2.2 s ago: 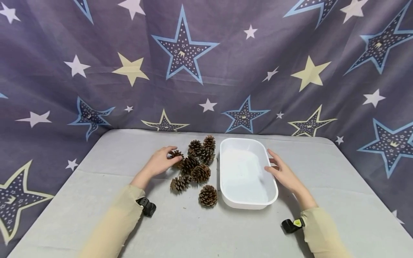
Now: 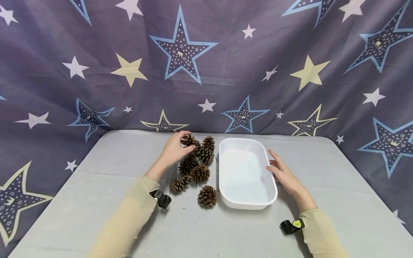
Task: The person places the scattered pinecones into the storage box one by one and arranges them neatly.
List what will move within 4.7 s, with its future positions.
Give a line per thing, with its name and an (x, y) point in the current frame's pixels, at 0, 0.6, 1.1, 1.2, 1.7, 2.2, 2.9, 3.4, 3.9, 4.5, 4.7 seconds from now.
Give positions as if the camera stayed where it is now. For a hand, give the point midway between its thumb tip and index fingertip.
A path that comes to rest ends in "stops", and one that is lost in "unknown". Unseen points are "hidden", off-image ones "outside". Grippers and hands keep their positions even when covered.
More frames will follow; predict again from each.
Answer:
brown pinecone: (188, 141) (214, 142) (230, 144) (233, 145) (245, 146) (249, 150) (250, 151) (250, 152) stops
left hand: (189, 139) (214, 139) (231, 140) (233, 141) (245, 145) (249, 149) (248, 150) (249, 151) (249, 151) (234, 141) (226, 136)

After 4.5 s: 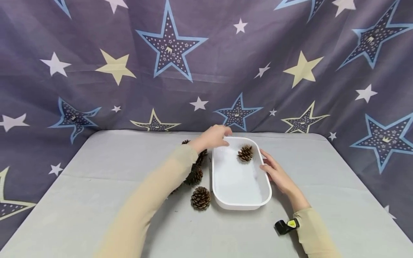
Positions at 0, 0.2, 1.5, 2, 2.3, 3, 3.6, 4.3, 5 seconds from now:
brown pinecone: hidden hidden (203, 140) (203, 140) (203, 138) (213, 135) (227, 148) (229, 151) (229, 151)
left hand: (227, 140) (219, 135) (203, 140) (203, 139) (203, 136) (214, 132) (227, 144) (228, 149) (228, 149)

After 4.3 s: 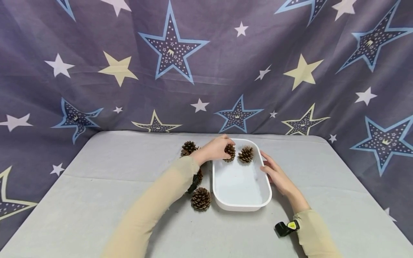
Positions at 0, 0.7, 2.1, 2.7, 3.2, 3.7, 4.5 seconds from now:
left hand: (229, 150) (228, 150) (210, 139) (193, 140) (189, 143) (188, 145) (186, 142)

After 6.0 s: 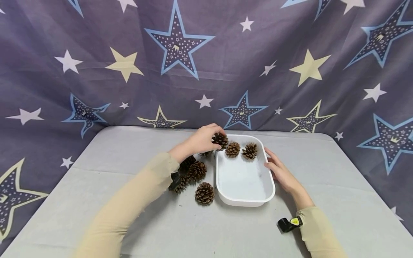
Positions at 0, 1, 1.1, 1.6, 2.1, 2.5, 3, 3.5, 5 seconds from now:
brown pinecone: (220, 141) (248, 159) (248, 160) (251, 164) stops
left hand: (220, 140) (245, 159) (246, 160) (249, 162) (251, 161) (245, 154) (233, 146) (216, 139) (197, 141)

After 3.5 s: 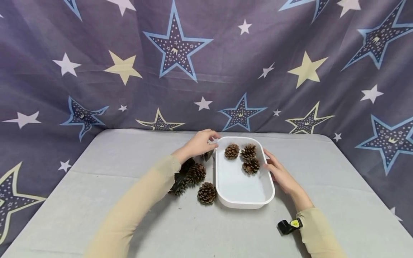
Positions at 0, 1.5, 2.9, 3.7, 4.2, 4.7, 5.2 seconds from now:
left hand: (215, 141) (196, 143) (199, 147) (198, 148) (198, 145) (202, 146) (207, 143)

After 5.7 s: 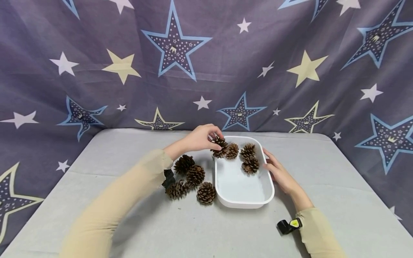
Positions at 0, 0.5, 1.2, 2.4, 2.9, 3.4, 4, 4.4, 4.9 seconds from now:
brown pinecone: (219, 148) (231, 158) (232, 163) stops
left hand: (219, 143) (230, 154) (232, 163) (233, 159) (221, 149) (202, 145) (184, 154) (179, 160) (180, 164)

